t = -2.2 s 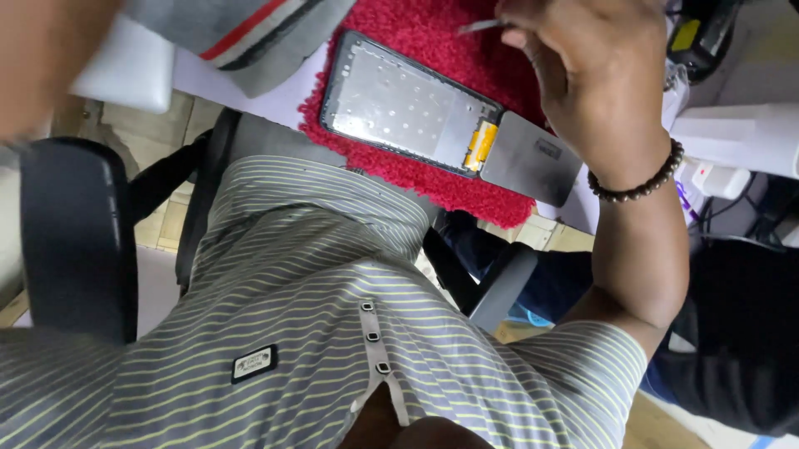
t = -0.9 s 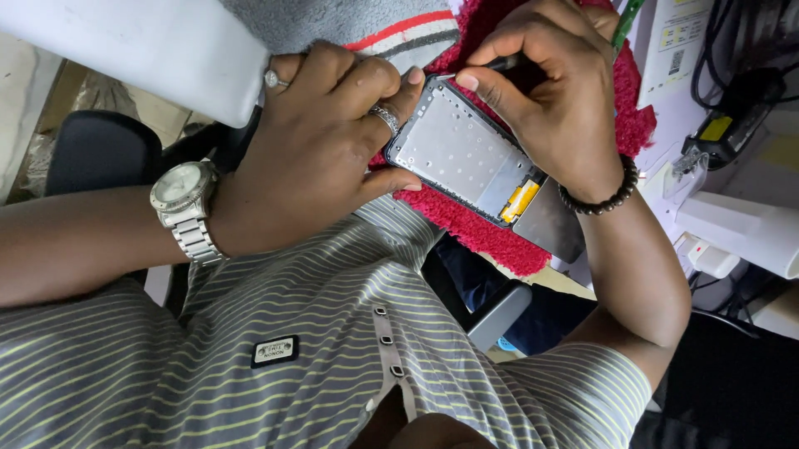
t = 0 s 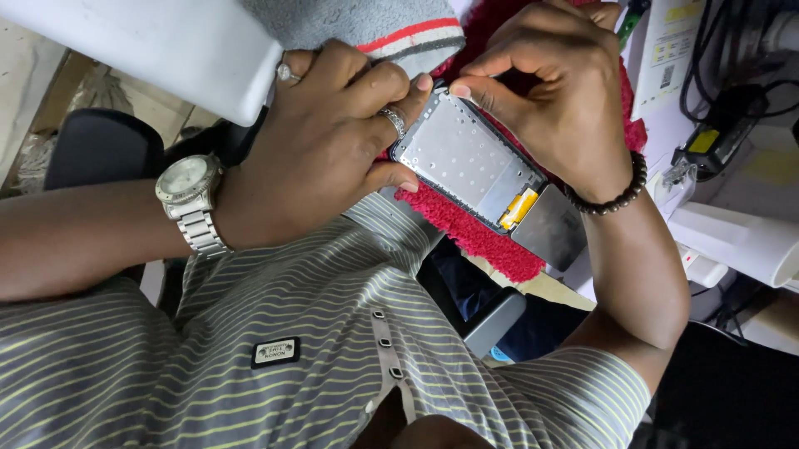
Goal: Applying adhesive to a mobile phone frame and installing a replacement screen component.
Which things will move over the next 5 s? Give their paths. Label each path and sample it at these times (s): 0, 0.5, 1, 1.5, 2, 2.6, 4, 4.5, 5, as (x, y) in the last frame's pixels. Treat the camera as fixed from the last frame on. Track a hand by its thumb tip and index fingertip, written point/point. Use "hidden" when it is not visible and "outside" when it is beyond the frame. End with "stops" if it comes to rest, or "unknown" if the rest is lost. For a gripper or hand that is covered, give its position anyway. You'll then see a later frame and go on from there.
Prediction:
phone frame with attached screen: (466, 155) (467, 157) (467, 157) (465, 156) (467, 155) (467, 156) (474, 153) (448, 158) (448, 158)
thin metal pry tool: (452, 85) (471, 81) (490, 76) (491, 78) (498, 74) (508, 69) hidden hidden hidden
left hand: (419, 196)/(412, 101) (414, 190)/(411, 101) (414, 195)/(403, 111) (411, 194)/(408, 104) (415, 188)/(406, 108) (413, 188)/(401, 109) (410, 196)/(423, 88) (413, 271)/(396, 244) (420, 200)/(424, 170)
right hand: (443, 79)/(471, 79) (436, 90)/(460, 91) (445, 80)/(472, 80) (447, 82)/(476, 85) (436, 90)/(466, 94) (457, 79)/(477, 74) unknown

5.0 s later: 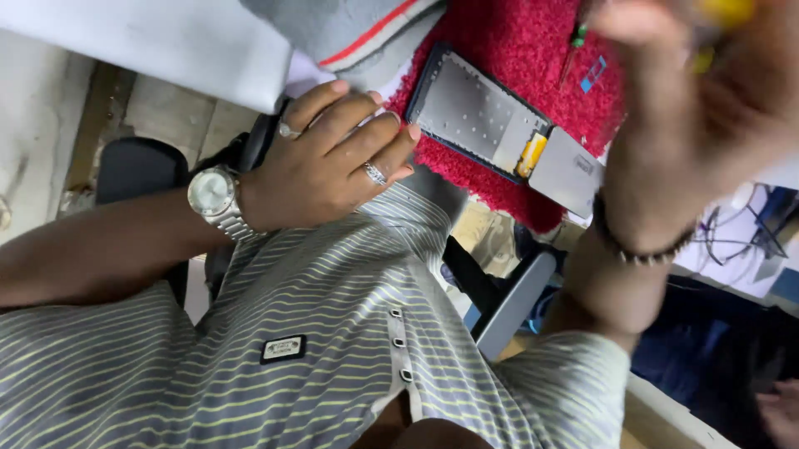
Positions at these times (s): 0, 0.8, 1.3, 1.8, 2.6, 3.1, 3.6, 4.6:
yellow and silver glue tube: hidden (537, 69) (530, 66) (530, 65) (533, 63) (535, 60) (535, 61) (551, 111)
left hand: (416, 163)/(412, 132) (398, 161)/(387, 102) (398, 162)/(384, 100) (397, 161)/(384, 100) (398, 160)/(382, 101) (400, 163)/(381, 102) (400, 164)/(382, 104) (396, 158)/(384, 103)

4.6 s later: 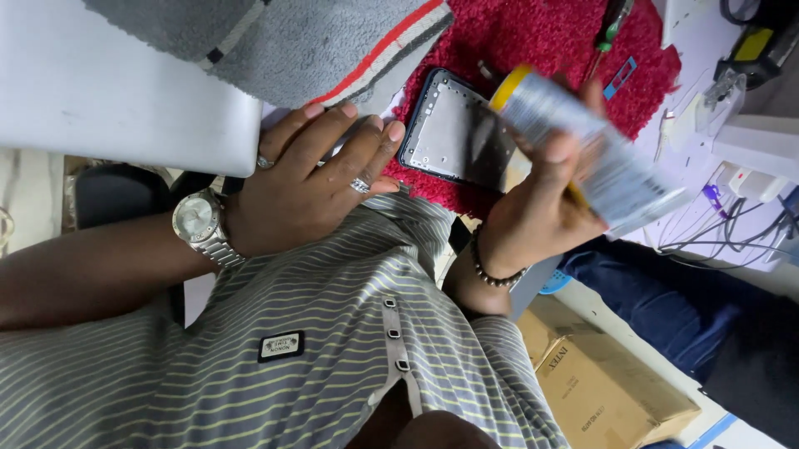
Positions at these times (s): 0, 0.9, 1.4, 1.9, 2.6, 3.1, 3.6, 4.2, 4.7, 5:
yellow and silver glue tube: (577, 147) (511, 177) (351, 219) (305, 199) (305, 197) (303, 198) (356, 209) (423, 215) (513, 172) (460, 189)
left hand: (409, 182)/(399, 127) (411, 187)/(406, 127) (371, 292)/(402, 194) (342, 212)/(352, 214) (349, 204)/(355, 210) (355, 205)/(358, 206) (378, 222)/(350, 224) (420, 299)/(396, 171) (412, 205)/(406, 172) (404, 193)/(393, 153)
right hand: (556, 142)/(613, 117) (517, 194)/(547, 171) (377, 266)/(383, 260) (462, 81)/(467, 83) (469, 71)/(467, 81) (639, 84)/(619, 97) (505, 107)/(514, 96) (442, 200)/(449, 182) (518, 190)/(554, 159) (464, 260)/(483, 191)

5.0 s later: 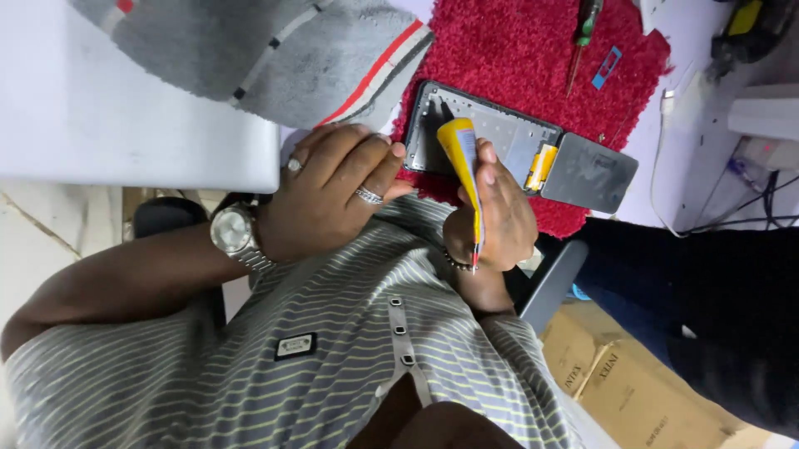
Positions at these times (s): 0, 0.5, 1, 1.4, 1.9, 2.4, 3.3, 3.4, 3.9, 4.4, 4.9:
phone frame with attached screen: (484, 135) (484, 135) (503, 166) (489, 179) stops
yellow and silver glue tube: (466, 175) (596, 161) (641, 239) (658, 219) (679, 181) (679, 189) (477, 236) (475, 234) (481, 235) (475, 233) (481, 227)
red shaggy mat: (531, 77) (531, 77) (532, 103) (488, 101) (468, 115) (490, 124) (484, 120) stops
left hand: (417, 187)/(400, 150) (425, 188)/(411, 143) (435, 220)/(423, 225) (414, 209)/(415, 213) (416, 259)/(416, 245) (420, 260)/(416, 246) (401, 275)/(420, 251) (399, 275)/(418, 249) (398, 269)/(413, 250) (389, 271)/(417, 251) (394, 266)/(418, 249)
right hand: (478, 241)/(487, 173) (585, 162)/(617, 138) (655, 249)/(672, 221) (674, 233)/(673, 200) (697, 188)/(678, 157) (690, 199)/(695, 176) (493, 267)/(496, 234) (490, 267)/(493, 234) (499, 263)/(499, 231) (490, 262)/(491, 230) (502, 257)/(499, 225)

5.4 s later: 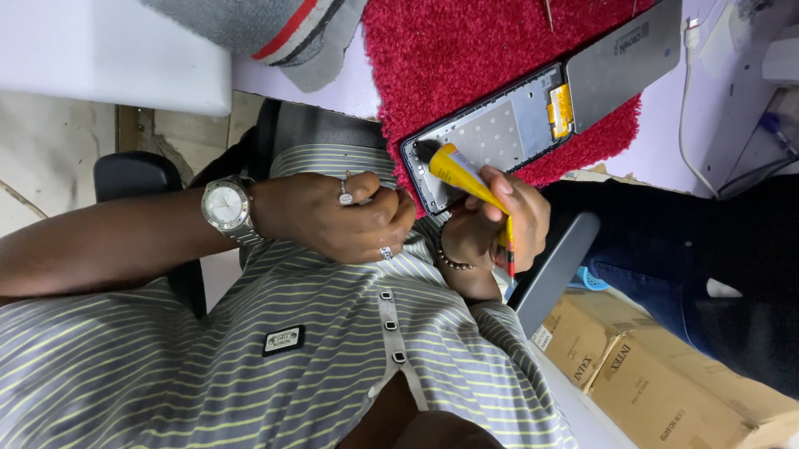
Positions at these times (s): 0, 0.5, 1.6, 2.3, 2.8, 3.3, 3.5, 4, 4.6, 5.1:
yellow and silver glue tube: (477, 187) (482, 185) (489, 175) (503, 169) (499, 171) (507, 164) (510, 162) (512, 160) (526, 154) (520, 153)
right hand: (498, 216)/(498, 185) (503, 210)/(502, 181) (517, 203)/(514, 173) (514, 198)/(514, 170) (529, 194)/(524, 166) (535, 186)/(530, 159) (540, 187)/(538, 159) (553, 177)/(549, 151) (557, 172)/(548, 149) (562, 173)/(554, 150)

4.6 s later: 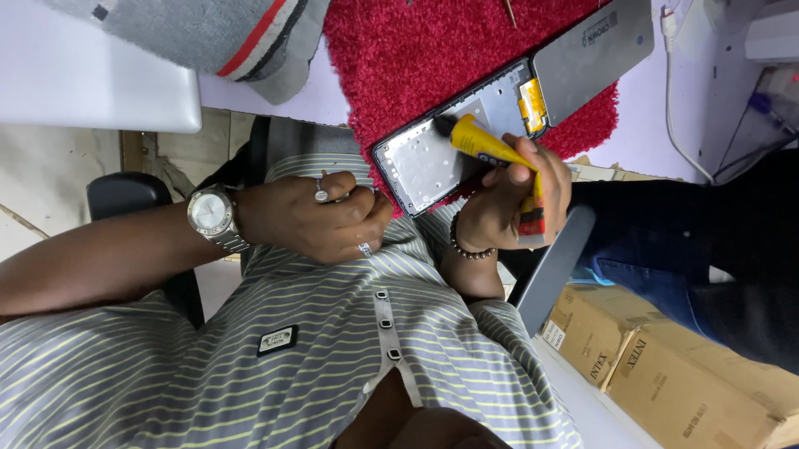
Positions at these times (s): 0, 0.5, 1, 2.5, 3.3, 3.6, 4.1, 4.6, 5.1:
yellow and silver glue tube: (502, 152) (497, 152) (509, 148) (531, 140) (523, 141) (524, 141) (527, 137) (535, 135) (540, 132)
left hand: (367, 241)/(388, 214) (363, 239)/(387, 214) (362, 247)/(388, 213) (363, 223)/(381, 212) (361, 222)/(379, 211) (363, 213)/(371, 214) (364, 211)/(368, 214) (368, 221)/(373, 214) (356, 197)/(372, 210)
right hand: (532, 168)/(525, 145) (538, 169)/(531, 146) (533, 164)/(530, 140) (558, 155)/(553, 134) (550, 152)/(545, 129) (552, 151)/(545, 130) (551, 148)/(547, 125) (556, 146)/(552, 123) (565, 142)/(558, 120)

